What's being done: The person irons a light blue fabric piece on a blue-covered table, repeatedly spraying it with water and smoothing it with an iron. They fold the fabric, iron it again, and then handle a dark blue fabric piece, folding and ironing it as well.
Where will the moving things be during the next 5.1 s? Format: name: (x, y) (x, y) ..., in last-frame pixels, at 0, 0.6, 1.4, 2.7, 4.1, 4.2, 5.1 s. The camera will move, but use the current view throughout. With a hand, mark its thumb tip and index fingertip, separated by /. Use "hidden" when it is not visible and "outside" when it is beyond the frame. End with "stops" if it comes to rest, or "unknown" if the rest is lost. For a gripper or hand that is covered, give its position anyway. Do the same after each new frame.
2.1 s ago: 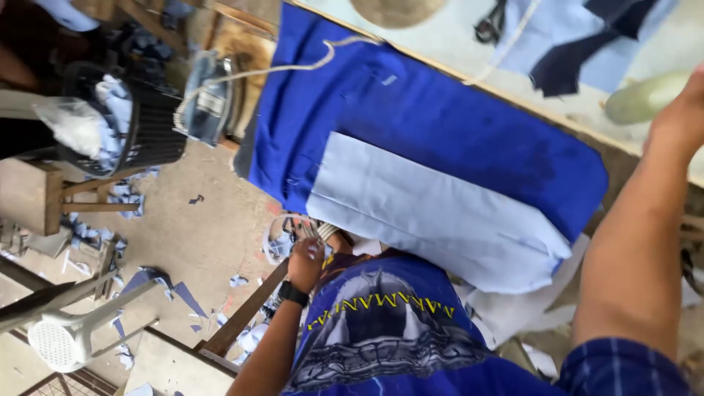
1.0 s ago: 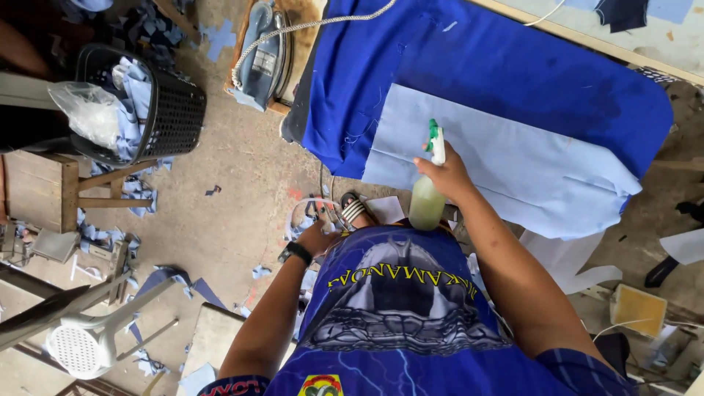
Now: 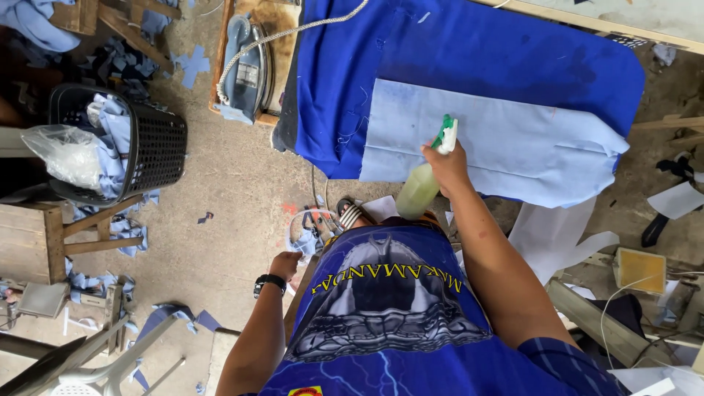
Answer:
spray bottle with green and white nozzle: (427, 176) (461, 182) (515, 178) (518, 160) (454, 134) (453, 138) (447, 130)
blue and chrome clothes iron: (245, 70) (245, 70) (245, 70) (245, 70) (244, 57) (247, 67) (364, 98)
left hand: (304, 251)/(298, 256) (316, 233)/(309, 239) (341, 213)/(331, 217) (360, 210)/(348, 216) (252, 67)/(220, 49) (249, 65)/(224, 52) (342, 76)/(350, 99)
right hand: (422, 146)/(432, 145) (462, 150)/(469, 151) (532, 149)/(532, 152) (505, 132)/(505, 135) (438, 110)/(446, 109) (439, 112)/(447, 112) (423, 103)/(434, 98)

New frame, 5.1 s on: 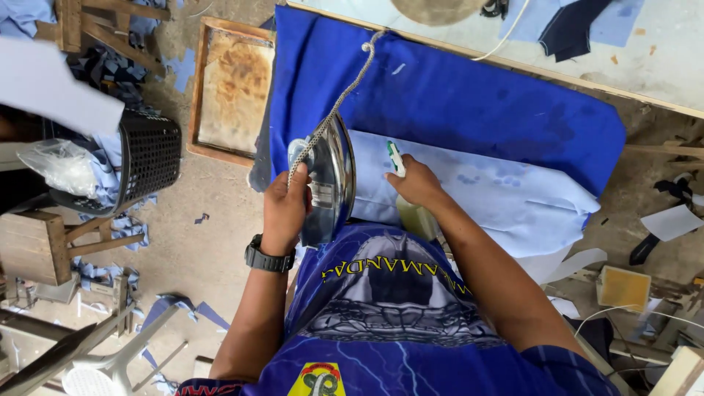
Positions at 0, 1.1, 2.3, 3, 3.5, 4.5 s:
spray bottle with green and white nozzle: (410, 201) hidden (688, 64) stops
blue and chrome clothes iron: (322, 181) (448, 176) (515, 185) (412, 157) (383, 147) (421, 155)
left hand: (297, 167)/(306, 186) (430, 149)/(449, 167) (411, 168)/(399, 142) (361, 150)/(343, 127) (342, 147)/(320, 129) (392, 146)/(379, 124)

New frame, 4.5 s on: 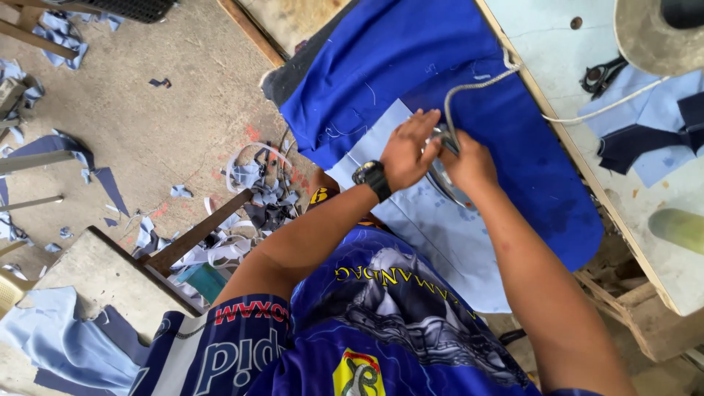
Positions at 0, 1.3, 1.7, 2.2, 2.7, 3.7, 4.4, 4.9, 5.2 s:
blue and chrome clothes iron: (449, 167) (446, 160) (513, 233) (567, 282) (538, 249) (473, 172) (432, 136) (421, 134) (417, 142)
left hand: (435, 143)/(436, 114) (394, 160)/(393, 126) (433, 161)/(428, 125) (429, 152)/(427, 121) (404, 128)/(403, 119) (399, 104)/(394, 106) (316, 80)/(320, 81) (265, 130)/(265, 134) (237, 150)/(240, 143)
right hand: (437, 141)/(446, 140) (431, 140)/(447, 137) (503, 220)/(513, 209) (558, 282)/(572, 272) (519, 244)/(528, 227) (454, 157)/(466, 156) (414, 118)/(433, 113) (409, 118)/(429, 113) (409, 120)/(425, 121)

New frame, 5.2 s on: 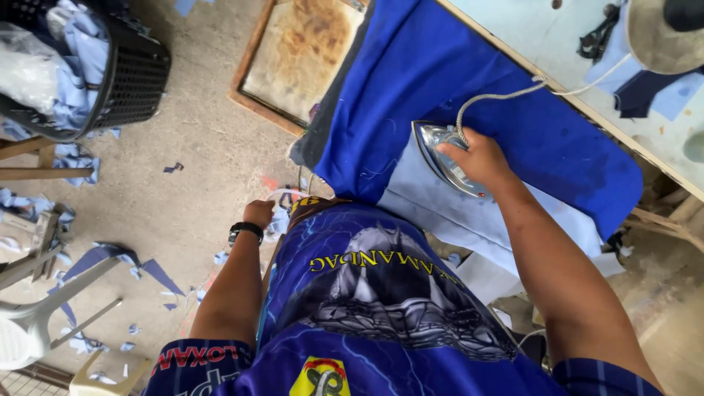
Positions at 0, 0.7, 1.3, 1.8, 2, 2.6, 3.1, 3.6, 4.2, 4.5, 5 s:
blue and chrome clothes iron: (451, 158) (265, 113) (281, 90) stops
light blue pleated fabric piece: (484, 207) (484, 207) (484, 207) (496, 213) (497, 214) (502, 217) (505, 194) (494, 186) (502, 190) (505, 187) (497, 179)
left hand: (275, 209)/(275, 202) (241, 241)/(241, 242) (360, 188)/(355, 178) (393, 197)/(395, 182) (396, 195)/(397, 183) (414, 161)/(415, 159) (462, 97)/(461, 90) (412, 161)/(404, 148) (451, 95)/(462, 82) (461, 92)/(463, 87) (407, 116)/(402, 100)
right hand: (438, 143)/(451, 136) (263, 54)/(272, 62) (444, 195)/(446, 188) (525, 253)/(532, 254) (529, 252)/(528, 252) (547, 243)/(549, 243) (613, 173)/(613, 174) (575, 241)/(591, 242) (590, 180)/(607, 173) (603, 171)/(607, 173) (549, 204)/(553, 195)

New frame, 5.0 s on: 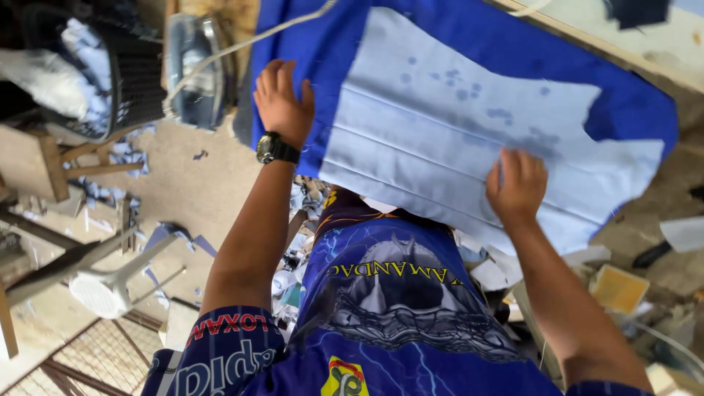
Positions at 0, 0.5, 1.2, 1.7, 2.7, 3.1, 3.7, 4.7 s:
blue and chrome clothes iron: (198, 73) (199, 64) (431, 144) (484, 174) (400, 125) (380, 115) (373, 107) (545, 175)
left hand: (303, 80)/(291, 62) (194, 67)/(184, 66) (373, 176)/(375, 156) (349, 102)/(333, 88) (353, 89)/(355, 83) (339, 92)/(338, 84) (340, 115)/(337, 110) (350, 95)/(349, 92)
right hand: (500, 163)/(504, 151) (376, 149)/(378, 136) (429, 157)/(437, 118) (474, 183)/(488, 154) (378, 134)/(392, 108) (358, 119)/(375, 94) (356, 112)/(377, 85) (539, 184)/(555, 156)

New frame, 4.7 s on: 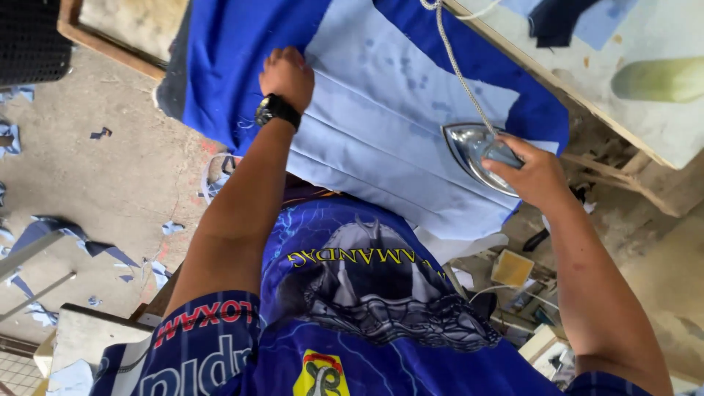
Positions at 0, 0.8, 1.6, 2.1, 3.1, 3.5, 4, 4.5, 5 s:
blue and chrome clothes iron: (486, 157) (481, 163) (441, 140) (466, 159) (366, 95) (215, 25) outside stops
light blue pleated fabric piece: (407, 126) (407, 126) (407, 126) (407, 126) (407, 126) (407, 126) (407, 126) (407, 126) (411, 151)
left hand: (302, 68)/(301, 65) (301, 68)/(296, 65) (298, 59)/(290, 66) (301, 62)/(291, 68) (281, 75)/(277, 72) (198, 179)/(200, 181) (168, 178)/(170, 175) (265, 176)/(251, 180) (280, 194)/(268, 192)
right hand: (485, 164)/(496, 140) (472, 169)/(480, 148) (428, 147)/(441, 126) (452, 168)/(463, 145) (343, 90)/(369, 68) outside outside (438, 202)/(439, 198) (459, 244)/(459, 248)

